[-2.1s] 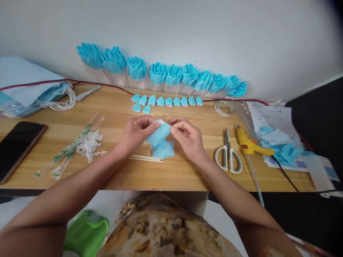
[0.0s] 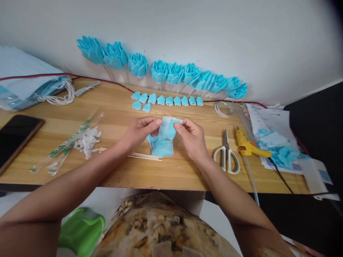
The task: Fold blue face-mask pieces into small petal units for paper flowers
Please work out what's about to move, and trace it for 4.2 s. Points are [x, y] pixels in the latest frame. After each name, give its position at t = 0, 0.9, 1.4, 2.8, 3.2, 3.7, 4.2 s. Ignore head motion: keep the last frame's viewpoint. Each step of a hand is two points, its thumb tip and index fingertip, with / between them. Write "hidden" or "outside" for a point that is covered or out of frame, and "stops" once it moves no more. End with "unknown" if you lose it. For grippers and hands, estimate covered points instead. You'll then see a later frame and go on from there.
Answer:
blue and white face-mask piece: [169, 128] [169, 128] [175, 123] [172, 117] [172, 118] [170, 123] [165, 123]
left hand: [166, 121]/[159, 134] [164, 120]/[159, 130] [162, 118]/[161, 125] [161, 118]/[160, 122] [167, 128]/[168, 124] [167, 130]/[167, 126] [168, 128]/[162, 125]
right hand: [175, 123]/[176, 130] [178, 121]/[178, 131] [185, 118]/[182, 126] [177, 121]/[179, 124] [176, 122]/[175, 123] [170, 126]/[168, 117] [167, 131]/[165, 113]

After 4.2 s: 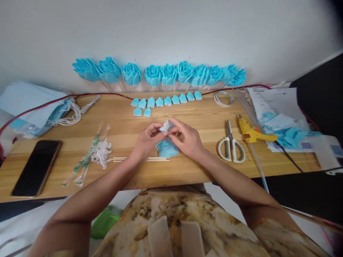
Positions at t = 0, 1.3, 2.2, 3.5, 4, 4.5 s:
blue and white face-mask piece: [166, 127] [164, 123] [166, 129] [154, 121] [164, 141] [162, 147]
left hand: [170, 132]/[164, 128] [158, 123]/[157, 124] [170, 132]/[165, 140] [157, 122]/[153, 130] [165, 143]/[153, 148] [153, 126]/[154, 115]
right hand: [170, 134]/[165, 118] [173, 129]/[172, 111] [177, 127]/[173, 116] [213, 121]/[206, 117] [238, 105]/[233, 102] [226, 102]/[220, 104]

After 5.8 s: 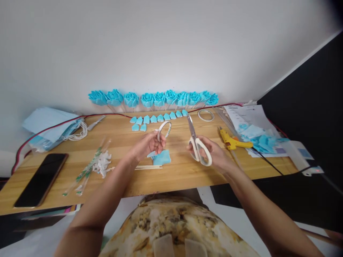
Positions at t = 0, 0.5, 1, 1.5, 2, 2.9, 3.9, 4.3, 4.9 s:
white-handled scissors: [197, 143] [189, 140] [179, 145] [178, 144] [176, 151] [182, 153] [183, 150] [188, 149] [182, 151]
thin white tape roll: [164, 131] [161, 129] [169, 133] [170, 132] [170, 133] [163, 131] [170, 135] [171, 135] [173, 136]
left hand: [160, 130]/[164, 140] [158, 128]/[163, 137] [167, 139]/[167, 147] [169, 141]/[168, 148] [167, 138]/[165, 147] [161, 136]/[164, 146] [168, 144]/[171, 153] [165, 143]/[172, 144] [167, 140]/[165, 148]
right hand: [198, 149]/[193, 139] [201, 145]/[179, 139] [191, 150]/[169, 152] [188, 147]/[167, 152] [176, 161]/[163, 159] [190, 158]/[174, 160] [189, 154]/[171, 156] [194, 152]/[175, 155] [185, 154]/[170, 156]

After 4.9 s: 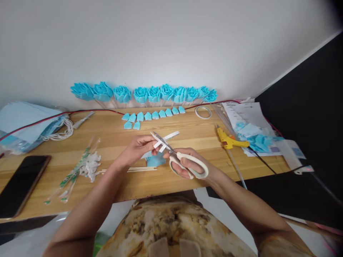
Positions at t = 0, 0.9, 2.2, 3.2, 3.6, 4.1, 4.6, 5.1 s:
white-handled scissors: [178, 156] [182, 163] [180, 160] [184, 163] [182, 158] [185, 157] [181, 160] [179, 161]
thin white tape roll: [169, 137] [161, 133] [167, 135] [163, 134] [167, 137] [168, 135] [167, 137] [163, 134]
left hand: [161, 143]/[160, 150] [155, 136]/[158, 145] [158, 145]/[165, 150] [155, 134]/[158, 146] [161, 140]/[158, 152] [158, 139]/[158, 151] [161, 142]/[149, 153] [161, 137]/[155, 148]
right hand: [181, 159]/[165, 160] [190, 168]/[169, 163] [182, 165]/[165, 162] [190, 168]/[170, 162] [186, 162]/[169, 163] [189, 157]/[170, 161] [183, 163]/[167, 164] [171, 172]/[161, 159]

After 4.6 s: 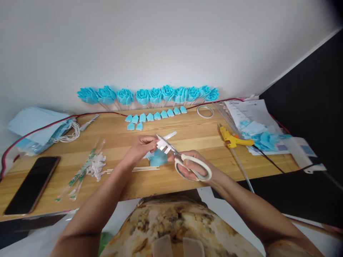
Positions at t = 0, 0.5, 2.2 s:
white-handled scissors: [182, 158] [180, 160] [212, 165]
thin white tape roll: [168, 137] [164, 134] [200, 117]
left hand: [162, 142]/[151, 152] [162, 137]/[156, 148] [199, 121]/[199, 116]
right hand: [184, 161]/[169, 163] [173, 170]/[163, 158] [221, 170]/[211, 168]

